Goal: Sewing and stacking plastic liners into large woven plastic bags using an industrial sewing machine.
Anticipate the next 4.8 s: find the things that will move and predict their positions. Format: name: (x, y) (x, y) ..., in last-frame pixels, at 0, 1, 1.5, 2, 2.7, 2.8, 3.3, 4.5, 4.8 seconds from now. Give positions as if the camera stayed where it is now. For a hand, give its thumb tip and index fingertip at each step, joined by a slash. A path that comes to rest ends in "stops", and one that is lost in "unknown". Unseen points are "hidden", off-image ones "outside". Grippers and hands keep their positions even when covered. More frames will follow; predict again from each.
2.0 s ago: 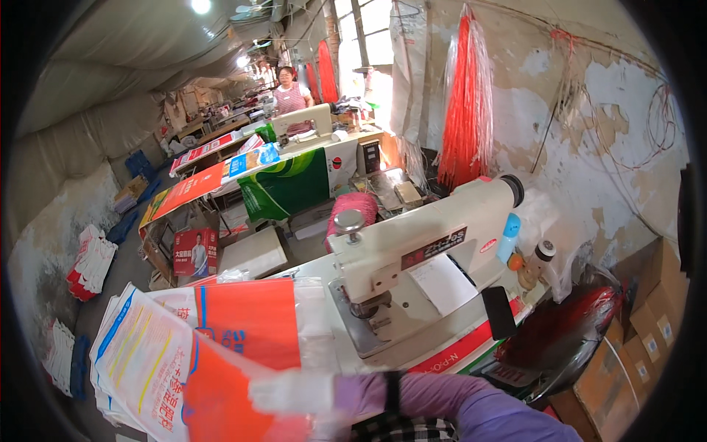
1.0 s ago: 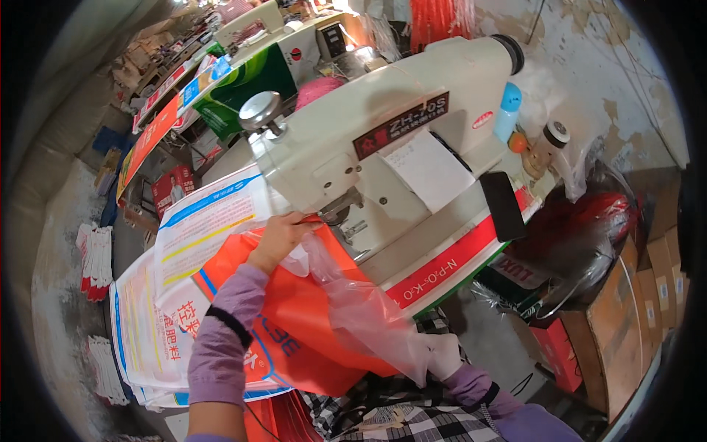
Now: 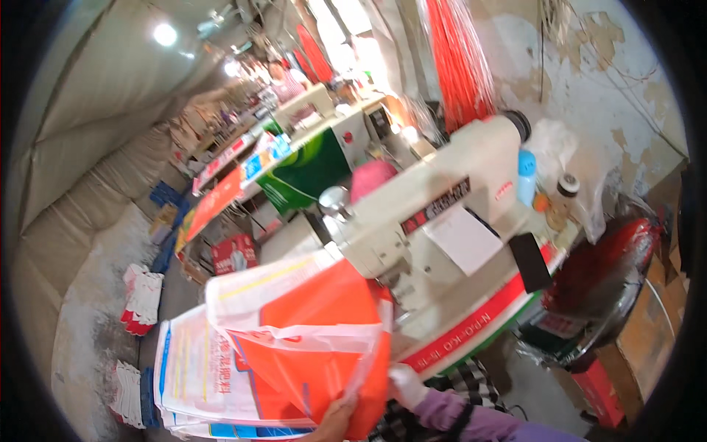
orange and white woven bag with plastic liner: (298, 331) (326, 334) (301, 334) (290, 327) (292, 334) (290, 332) (290, 338) (312, 345) (301, 349)
left hand: (359, 390)/(364, 398) (402, 428)/(412, 410) (423, 420)/(415, 419) (370, 389)/(369, 386) (411, 401)/(393, 392) (414, 401)/(397, 399) (391, 409)/(386, 402) (415, 423)/(416, 418) (366, 378)/(378, 371)
right hand: (382, 366)/(368, 364) (406, 390)/(410, 361) (387, 322)/(390, 294) (405, 386)/(400, 370) (391, 401)/(386, 393) (389, 403)/(383, 394) (390, 406)/(384, 399) (409, 349)/(413, 327) (397, 374)/(409, 334)

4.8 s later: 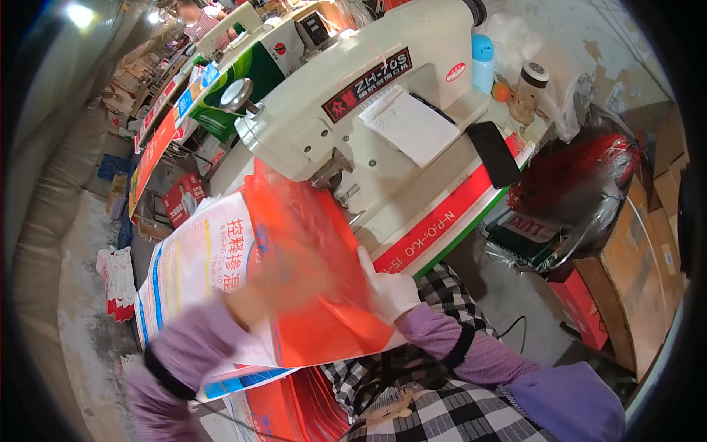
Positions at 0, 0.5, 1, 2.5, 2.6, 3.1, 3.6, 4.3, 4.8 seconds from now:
orange and white woven bag with plastic liner: (254, 276) (254, 239) (214, 235) (243, 272) (234, 264) (212, 280) (199, 345) (208, 371) (204, 441)
left hand: (326, 299)/(338, 289) (296, 281)/(309, 255) (106, 219)/(111, 239) (253, 364)/(225, 333) (227, 358)/(202, 329) (202, 367)/(191, 353) (178, 304)/(178, 289) (284, 423)/(269, 431) outside
right hand: (367, 288)/(372, 240) (355, 226)/(350, 192) (336, 277)/(350, 268) (382, 290)/(393, 290) (375, 292)/(381, 287) (294, 366)/(298, 352) (257, 295)/(243, 280) (318, 293)/(300, 277) (257, 373)/(249, 373)

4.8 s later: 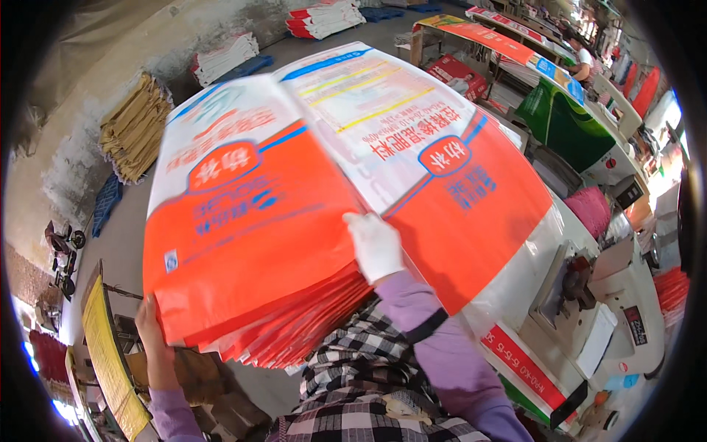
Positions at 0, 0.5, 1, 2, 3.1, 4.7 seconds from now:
orange and white woven bag with plastic liner: (234, 188) (253, 240) (439, 340) stops
orange and white woven bag with plastic liner: (431, 160) (431, 160) (431, 160) (431, 159) (417, 153) (313, 136)
left hand: (150, 296)/(162, 292) (230, 338)/(233, 329) (410, 313)/(418, 293) (483, 250)/(486, 251) (445, 277)/(433, 272) (321, 92)/(325, 81)
right hand: (359, 233)/(351, 219) (358, 277)/(364, 259) (358, 325)/(356, 315) (515, 288)/(529, 283) (452, 300)/(446, 287) (382, 295)/(391, 290)

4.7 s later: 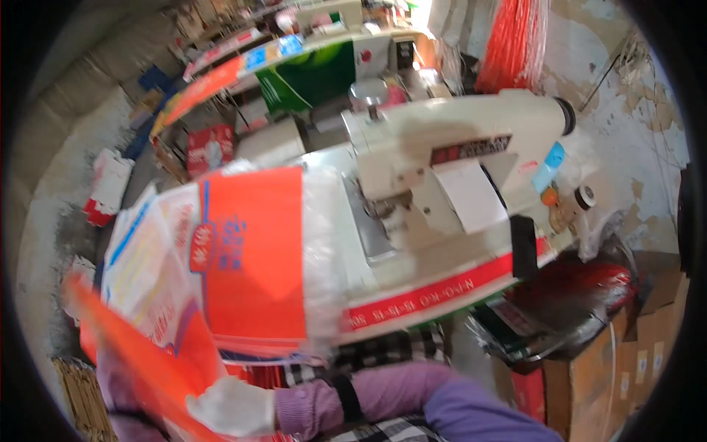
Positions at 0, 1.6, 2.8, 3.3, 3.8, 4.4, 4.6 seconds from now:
orange and white woven bag with plastic liner: (155, 320) (269, 256) (274, 249) (276, 258) stops
left hand: (122, 302)/(120, 289) (327, 338)/(324, 351) (327, 345)/(317, 340) (338, 344)/(344, 339) (348, 343)/(336, 336) (342, 329)/(343, 336) (356, 344)/(358, 334)
right hand: (222, 397)/(222, 391) (344, 305)/(337, 293) (378, 273)/(381, 244) (383, 347)/(378, 320) (385, 347)/(376, 344) (383, 341)/(376, 318) (380, 344)/(373, 316)

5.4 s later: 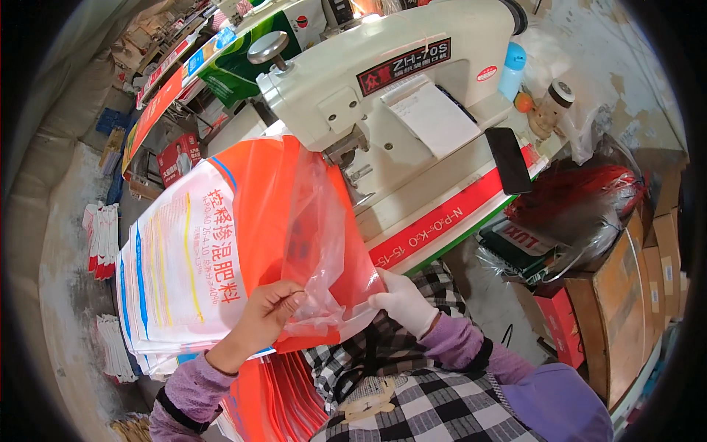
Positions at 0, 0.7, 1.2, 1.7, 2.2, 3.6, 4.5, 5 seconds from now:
orange and white woven bag with plastic liner: (243, 243) (221, 246) (212, 242) (251, 258) (248, 218) (215, 252) (221, 264) (220, 263)
left hand: (307, 305)/(311, 300) (351, 322)/(352, 312) (331, 318)/(320, 307) (387, 349)/(389, 334) (322, 310)/(324, 306) (365, 199)/(348, 171) (332, 184)/(329, 182) (347, 217)/(347, 200)
right hand: (375, 299)/(359, 276) (379, 292)/(366, 264) (343, 319)/(327, 303) (367, 246)/(374, 217) (350, 220)/(351, 182) (365, 357)/(371, 348) (375, 350)/(383, 347) (368, 360)/(377, 354)

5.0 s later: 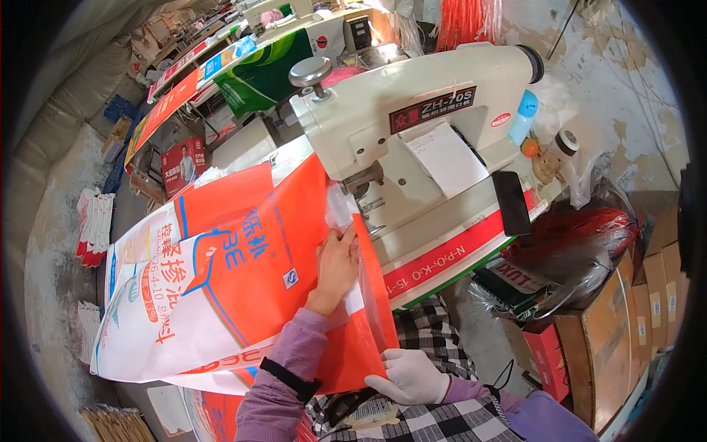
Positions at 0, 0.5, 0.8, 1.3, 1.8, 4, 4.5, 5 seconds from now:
orange and white woven bag with plastic liner: (226, 276) (223, 288) (231, 278) (196, 243) (196, 302) (189, 337) (183, 349) (176, 407)
left hand: (354, 245)/(356, 229) (364, 246)/(358, 222) (315, 378)/(314, 341) (156, 335)/(154, 309) (192, 284)/(183, 260) outside outside/(275, 437) outside
right hand: (368, 384)/(375, 379) (382, 374)/(387, 373) (391, 334)/(404, 332) (278, 316)/(287, 303) (305, 249)/(304, 245) (279, 366)/(273, 363) (283, 303)/(277, 298) (225, 334)/(211, 330)

